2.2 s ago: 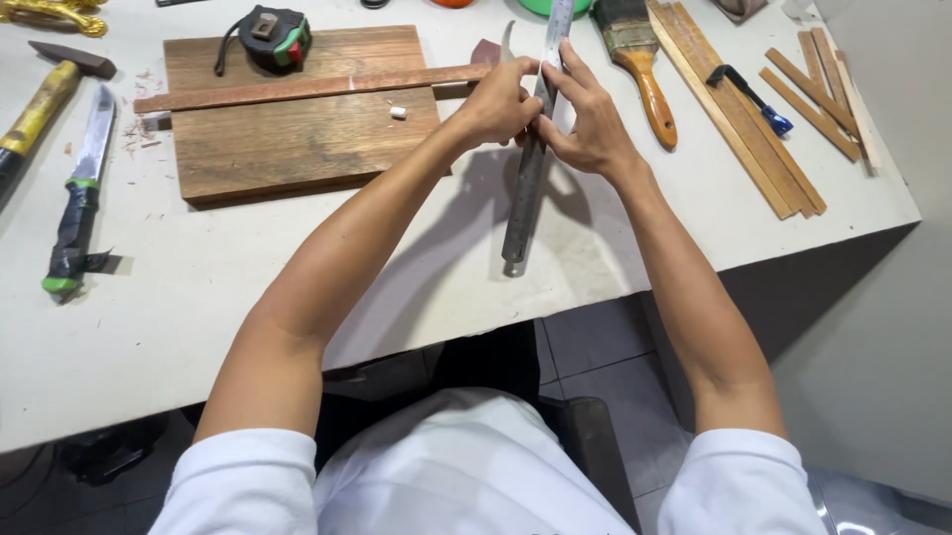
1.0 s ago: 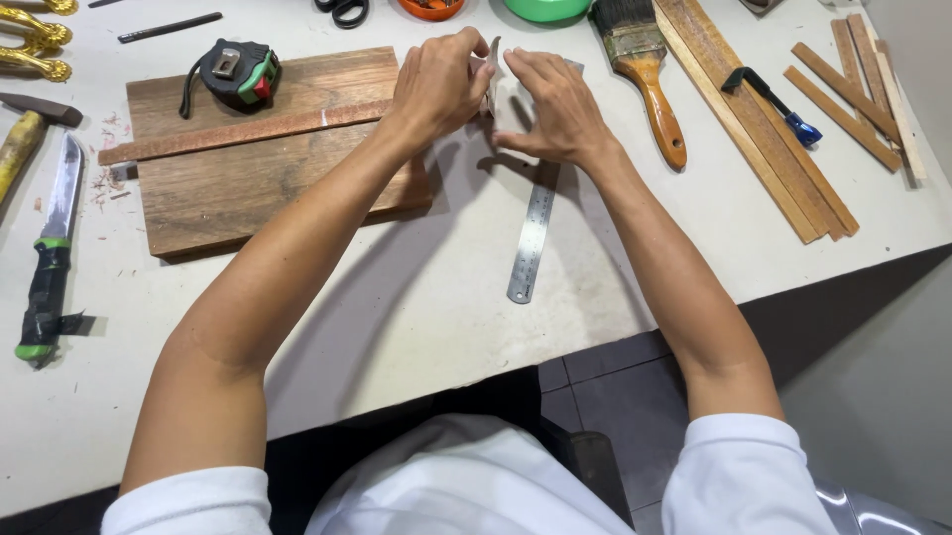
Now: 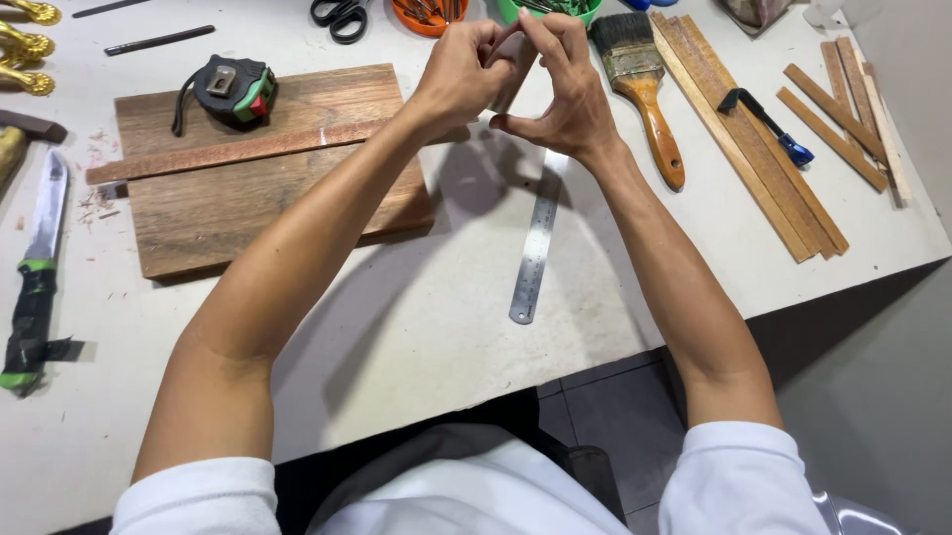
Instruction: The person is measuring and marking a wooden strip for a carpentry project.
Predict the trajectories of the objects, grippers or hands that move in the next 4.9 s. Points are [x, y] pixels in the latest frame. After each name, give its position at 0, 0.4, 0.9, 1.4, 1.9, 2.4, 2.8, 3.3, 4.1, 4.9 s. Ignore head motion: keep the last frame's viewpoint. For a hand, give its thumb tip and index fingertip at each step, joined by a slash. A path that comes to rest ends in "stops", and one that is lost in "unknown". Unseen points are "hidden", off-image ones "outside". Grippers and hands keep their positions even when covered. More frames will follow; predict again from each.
piece of sandpaper: [510, 70] [366, 106] [323, 181] [316, 178] stops
black and green tape measure: [234, 91] [234, 91] [234, 91] [259, 80] [249, 57] [412, 41] [577, 130] [614, 184] [600, 196] [600, 196]
reddish wooden strip with chalk mark: [286, 143] [286, 143] [286, 143] [286, 143] [286, 143] [286, 143] [286, 143] [286, 143] [299, 154] [311, 138]
left hand: [512, 61]/[507, 62] [362, 112]/[361, 89] [313, 142]/[304, 138] [293, 124]/[243, 28] [280, 99]/[247, 28] [435, 75]/[395, 18] [593, 159]/[552, 113] [624, 215]/[596, 160] [456, 151]/[434, 126] [335, 199]/[309, 156]
right hand: [495, 120]/[523, 13] [391, 132]/[375, 68] [347, 144]/[330, 112] [288, 88]/[262, 43] [286, 74]/[257, 30] [446, 68]/[425, 16] [603, 143]/[593, 109] [647, 181]/[626, 166] [472, 145]/[457, 132] [368, 135]/[360, 122]

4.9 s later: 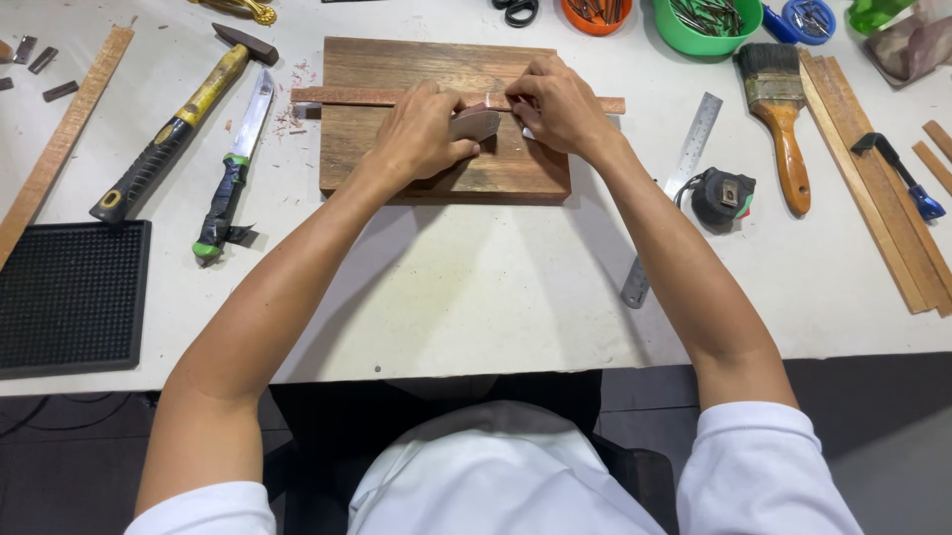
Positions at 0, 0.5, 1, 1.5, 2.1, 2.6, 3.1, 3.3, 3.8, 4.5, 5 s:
piece of sandpaper: [473, 126] [445, 83] [432, 90] [412, 118] [412, 106] [423, 55] [406, 76] [415, 123] [420, 120] [429, 60] [429, 131]
reddish wooden strip with chalk mark: [464, 100] [451, 113] [444, 129] [426, 152] [425, 145] [439, 99] [433, 83] [432, 81] [430, 73] stops
left hand: [476, 156]/[462, 114] [449, 100]/[433, 83] [435, 100]/[423, 87] [422, 132]/[407, 113] [422, 126]/[409, 93] [437, 78]/[417, 52] [416, 77]/[412, 55] [429, 127]/[424, 109] [436, 115]/[432, 104] [436, 46]/[427, 46] [438, 114]/[428, 116]
right hand: [516, 106]/[511, 93] [500, 102]/[496, 90] [492, 105]/[482, 95] [446, 97]/[422, 84] [421, 158]/[433, 65] [439, 107]/[445, 16] [441, 127]/[451, 47] [452, 173]/[440, 117] [442, 184]/[436, 119] [440, 160]/[443, 56] [436, 203]/[446, 121]

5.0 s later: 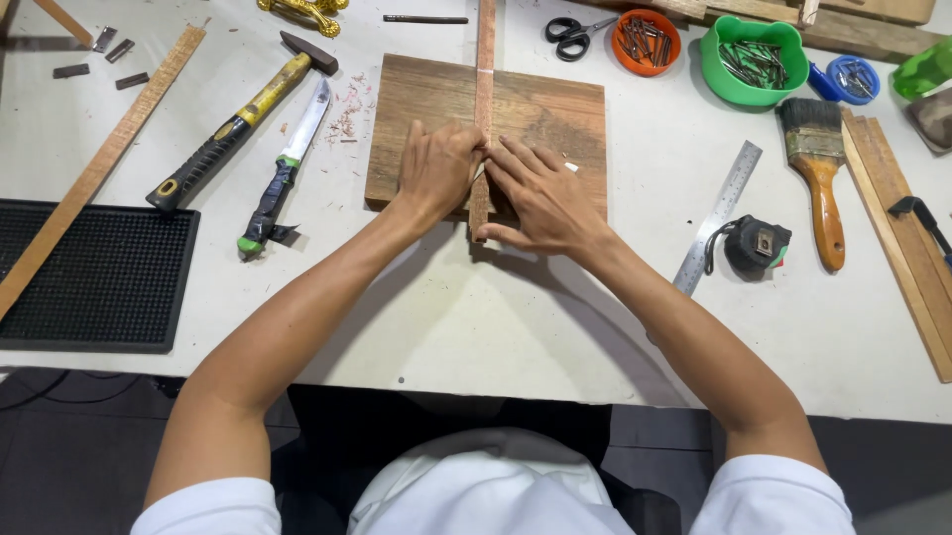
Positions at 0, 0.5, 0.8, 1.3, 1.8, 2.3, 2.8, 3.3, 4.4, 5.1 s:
piece of sandpaper: [478, 165] [482, 106] [485, 72] [486, 109] [471, 142] [465, 141] [484, 153] [487, 98] [485, 91] [483, 146]
reddish wooden strip with chalk mark: [485, 107] [482, 109] [483, 104] [484, 129] [484, 154] [487, 116] [489, 110] [485, 112] [482, 116] [483, 99]
left hand: [486, 147]/[475, 148] [489, 90]/[478, 91] [494, 52]/[485, 51] [491, 90]/[480, 99] [476, 119]/[466, 126] [468, 119]/[465, 117] [490, 138]/[484, 138] [492, 84]/[483, 83] [488, 66]/[479, 75] [478, 120]/[473, 135]
right hand: [477, 236]/[494, 156] [474, 175]/[497, 98] [483, 170]/[502, 63] [477, 169]/[498, 100] [482, 315]/[462, 204] [477, 258]/[473, 164] [492, 225]/[498, 141] [482, 201]/[502, 88] [485, 204]/[502, 77] [473, 189]/[492, 142]

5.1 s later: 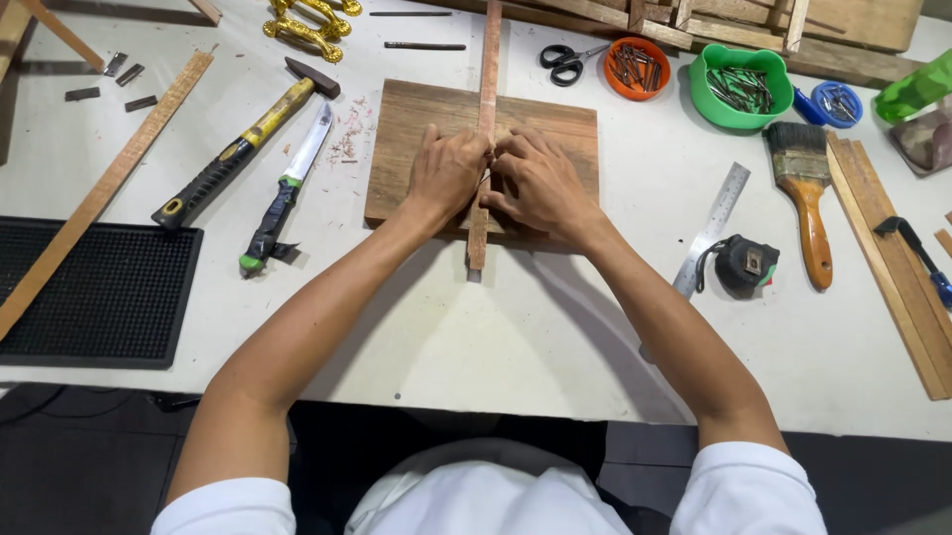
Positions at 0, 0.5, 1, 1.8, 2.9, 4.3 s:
piece of sandpaper: [485, 169] [488, 153] [489, 92] [486, 163] [486, 86] [482, 113]
left hand: [481, 145]/[475, 159] [483, 133]/[480, 141] [486, 74]/[479, 80] [485, 140]/[478, 149] [492, 69]/[485, 66] [481, 92]/[475, 101]
right hand: [477, 212]/[494, 166] [476, 205]/[499, 146] [483, 181]/[501, 79] [481, 202]/[500, 156] [483, 169]/[502, 73] [475, 156]/[489, 104]

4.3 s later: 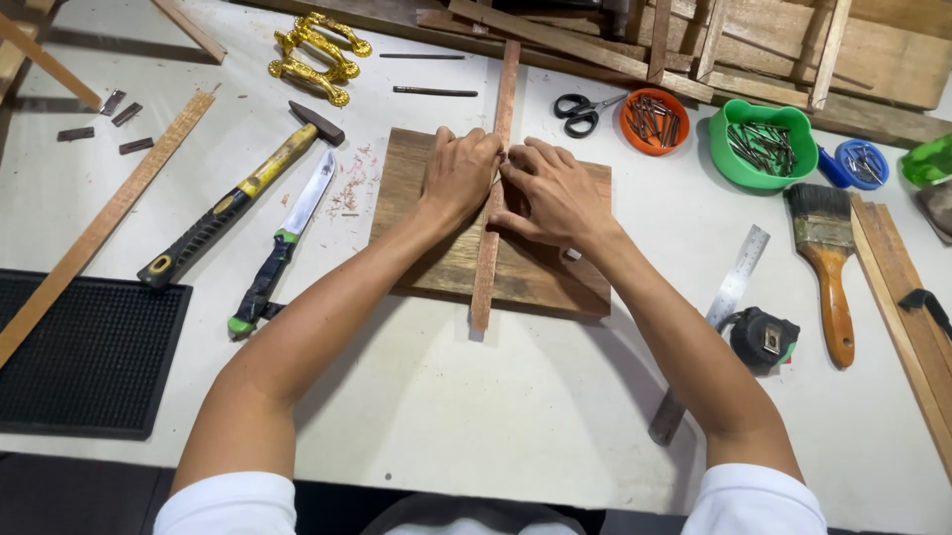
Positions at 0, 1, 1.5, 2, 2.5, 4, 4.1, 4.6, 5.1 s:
piece of sandpaper: [495, 169] [498, 173] [492, 245] [497, 171] [498, 145] [455, 196] [453, 205] [463, 130] [458, 209]
left hand: [496, 149]/[489, 157] [500, 141]/[491, 157] [488, 202]/[484, 219] [495, 145]/[486, 160] [504, 124]/[494, 129] [473, 209]/[476, 209] [462, 229]/[475, 218] [481, 147]/[485, 145] [488, 243]/[479, 222]
right hand: [488, 220]/[504, 164] [507, 196]/[504, 175] [501, 263]/[504, 234] [491, 207]/[507, 163] [488, 225]/[504, 140] [487, 257]/[498, 158] [488, 257]/[501, 153] [493, 265]/[516, 143] [491, 267]/[506, 155]

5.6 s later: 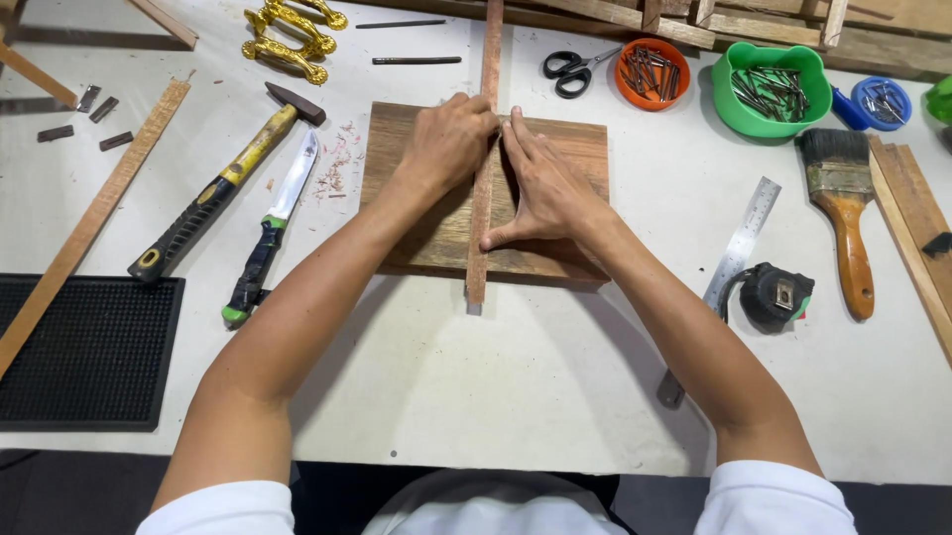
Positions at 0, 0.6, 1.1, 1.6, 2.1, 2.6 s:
piece of sandpaper: [476, 119] [439, 191] [446, 186] [480, 223] stops
reddish wooden strip with chalk mark: [485, 143] [483, 154] [486, 156] [496, 164] stops
left hand: [483, 118]/[479, 131] [474, 198]/[465, 196] [492, 203]/[474, 186] [498, 183]/[476, 127] [513, 154]/[484, 84] [509, 151]/[483, 79]
right hand: [492, 257]/[513, 122] [483, 239]/[499, 157] [489, 226]/[494, 167] [500, 204]/[523, 122] [515, 170]/[540, 93] [516, 171]/[538, 94]

